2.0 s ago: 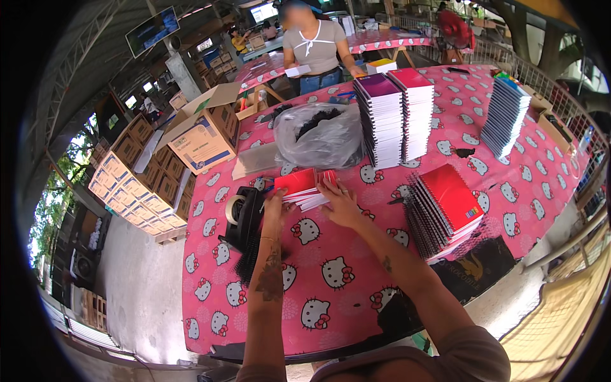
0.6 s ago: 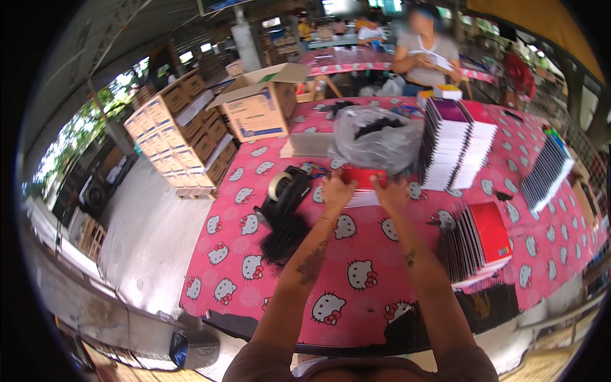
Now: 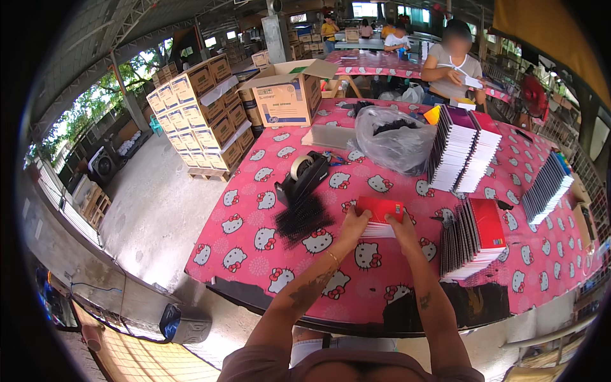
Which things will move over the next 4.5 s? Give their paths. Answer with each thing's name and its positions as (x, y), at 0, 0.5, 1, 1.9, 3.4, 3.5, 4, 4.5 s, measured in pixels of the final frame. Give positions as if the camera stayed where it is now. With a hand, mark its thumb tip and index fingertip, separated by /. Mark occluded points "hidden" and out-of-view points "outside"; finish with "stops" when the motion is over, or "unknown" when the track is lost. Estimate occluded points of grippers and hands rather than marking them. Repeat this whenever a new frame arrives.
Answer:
red notebook: (380, 209) (379, 223) (385, 242) (375, 279) (370, 302) (373, 300) (369, 304) (377, 298)
black spiral binding coil: hidden hidden hidden (327, 270) (321, 280) (325, 279) (328, 284) (325, 274)
left hand: (368, 210)/(361, 208) (364, 244)/(374, 232) (370, 247)/(375, 239) (340, 275)/(342, 266) (353, 296)/(354, 279) (354, 295)/(354, 287) (352, 299)/(351, 288) (355, 292)/(353, 277)
right hand: (388, 215)/(393, 211) (408, 234)/(416, 218) (400, 261)/(422, 237) (380, 284)/(379, 275) (375, 303)/(373, 290) (376, 304)/(373, 291) (374, 306)/(371, 293) (380, 303)/(379, 290)

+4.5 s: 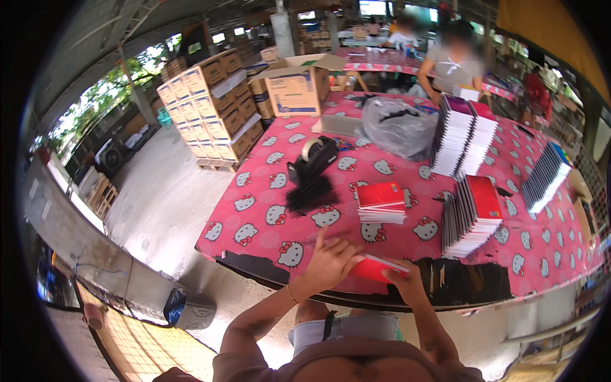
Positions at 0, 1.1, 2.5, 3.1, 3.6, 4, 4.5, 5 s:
red notebook: (380, 268) (371, 276) (373, 273) (370, 274) (381, 276) (404, 258) (487, 194) (483, 195)
black spiral binding coil: (332, 244) (341, 262) (366, 260) (369, 265) (377, 265) (404, 251) hidden hidden
left hand: (359, 261)/(358, 247) (350, 271)/(352, 264) (384, 304)/(384, 269) (385, 284)/(385, 258) (384, 274)/(383, 268) (394, 264)/(394, 253) (486, 177)/(489, 168) (380, 211)/(386, 203)
right hand: (383, 273)/(382, 261) (375, 281)/(372, 270) (380, 279)/(377, 266) (374, 280)/(375, 267) (397, 277)/(397, 273) (413, 264)/(423, 249) (496, 193)/(498, 182) (484, 218)/(496, 200)

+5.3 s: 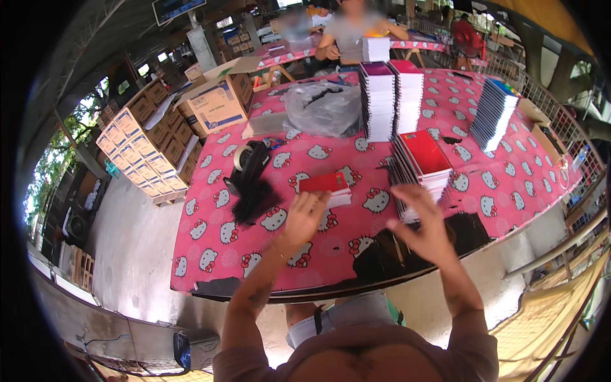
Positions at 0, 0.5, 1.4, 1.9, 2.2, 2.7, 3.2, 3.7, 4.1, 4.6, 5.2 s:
red notebook: (322, 183) (350, 247) (345, 248) (344, 248) (344, 253) (340, 255) (342, 256) (338, 261) stops
black spiral binding coil: (282, 239) (282, 239) (296, 249) (301, 248) (313, 248) (313, 241) (322, 244) (322, 251) stops
left hand: (319, 209)/(327, 193) (333, 247)/(333, 229) (306, 253)/(307, 245) (313, 250)/(309, 240) (320, 251)/(318, 242) (325, 249)/(313, 226) (341, 267)/(321, 238) (341, 272)/(321, 242) (348, 261)/(327, 230) (352, 269)/(334, 239) (356, 276)/(337, 245)
right hand: (392, 223)/(398, 190) (356, 252)/(356, 243) (351, 251)/(349, 242) (351, 252)/(348, 243) (351, 255)/(349, 246) (346, 256)/(346, 246) (345, 258)/(345, 247) (342, 263)/(341, 253) (342, 260)/(340, 248) stops

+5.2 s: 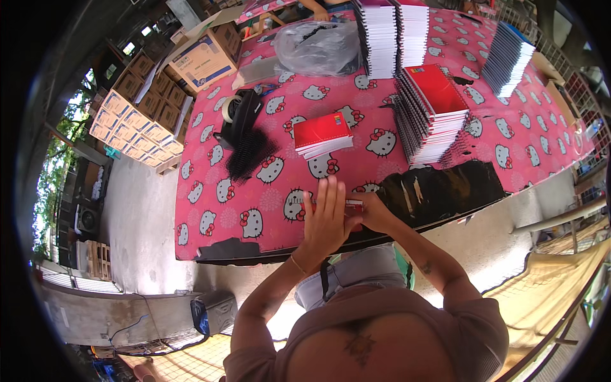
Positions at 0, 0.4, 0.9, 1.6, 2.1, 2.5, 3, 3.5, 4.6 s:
red notebook: (341, 210) (337, 211) (345, 212) (432, 73) (435, 87) stops
red notebook: (321, 130) (321, 130) (321, 130) (321, 130) (321, 130) (351, 171) (349, 190) (344, 192) (345, 204)
black spiral binding coil: (327, 202) (329, 203) (338, 200) (410, 83) (419, 90) stops
black spiral binding coil: hidden hidden hidden hidden hidden hidden hidden (292, 198) (309, 192)
left hand: (362, 228)/(339, 194) (361, 228)/(348, 201) (352, 210)/(348, 199) (406, 99)/(419, 83) (352, 119)/(356, 104) (340, 177)/(345, 163) (268, 156)/(264, 151) (307, 195)/(305, 190) (324, 201)/(316, 182)
right hand: (346, 213)/(338, 197) (348, 214)/(341, 199) (365, 206)/(361, 196) (451, 118)/(462, 94) (492, 140)/(503, 117) (378, 185)/(381, 161) (356, 195)/(353, 186) (354, 194)/(347, 182) (353, 206)/(347, 192)

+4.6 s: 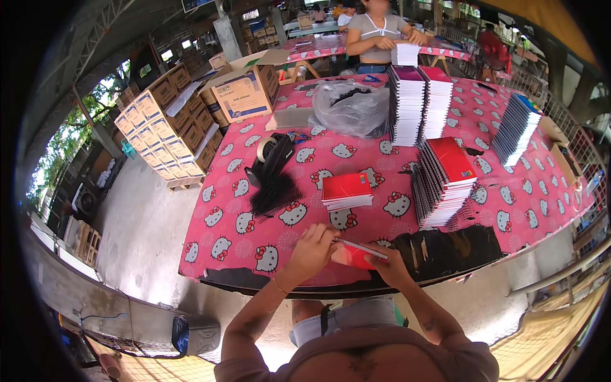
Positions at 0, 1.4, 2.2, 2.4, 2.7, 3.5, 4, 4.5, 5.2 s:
red notebook: (360, 254) (361, 255) (359, 263) (360, 263) (358, 264) (354, 263) (348, 262) (361, 261) (376, 258)
black spiral binding coil: (329, 239) (350, 246) (349, 254) (350, 253) (348, 255) (342, 245) (344, 250) (355, 252) (377, 248)
left hand: (342, 249)/(336, 231) (374, 270)/(359, 236) (363, 271)/(355, 252) (359, 273)/(354, 252) (356, 276)/(353, 254) (371, 277)/(356, 242) (373, 280)/(367, 252) (368, 262)/(368, 253) (368, 258)/(368, 250)
right hand: (367, 257)/(363, 244) (364, 260)/(358, 245) (361, 261)/(356, 249) (361, 261)/(357, 251) (360, 262)/(356, 253) (361, 260)/(358, 249) (360, 264)/(358, 249) (380, 259)/(378, 252) (379, 256)/(386, 248)

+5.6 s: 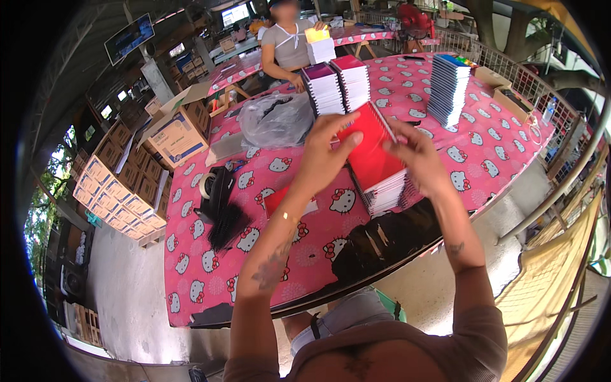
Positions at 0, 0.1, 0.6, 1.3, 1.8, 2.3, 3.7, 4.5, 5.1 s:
red notebook: (368, 137) (378, 122) (380, 140) stops
red notebook: (280, 200) (280, 200) (286, 195) (316, 254) (315, 253) (314, 257) (321, 264) (328, 259) (322, 262)
black spiral binding coil: (384, 122) (392, 110) (392, 132) hidden hidden hidden hidden hidden hidden
black spiral binding coil: hidden hidden hidden hidden (275, 263) (285, 259) (306, 258) (305, 255) (315, 254)
left hand: (360, 135)/(359, 115) (367, 123)/(365, 107) (289, 211)/(289, 200) (241, 224)/(237, 219) (286, 261)/(284, 254) (293, 262)/(289, 250) (323, 263)/(293, 235) (343, 270)/(320, 242) (350, 285)/(330, 256)
right hand: (386, 148)/(381, 124) (391, 129)/(387, 113) (416, 181)/(414, 165) (328, 257)/(324, 245) (329, 256)/(324, 246) (329, 258)/(326, 249) (323, 264)/(318, 253) (330, 260)/(324, 250) (331, 265)/(325, 256)

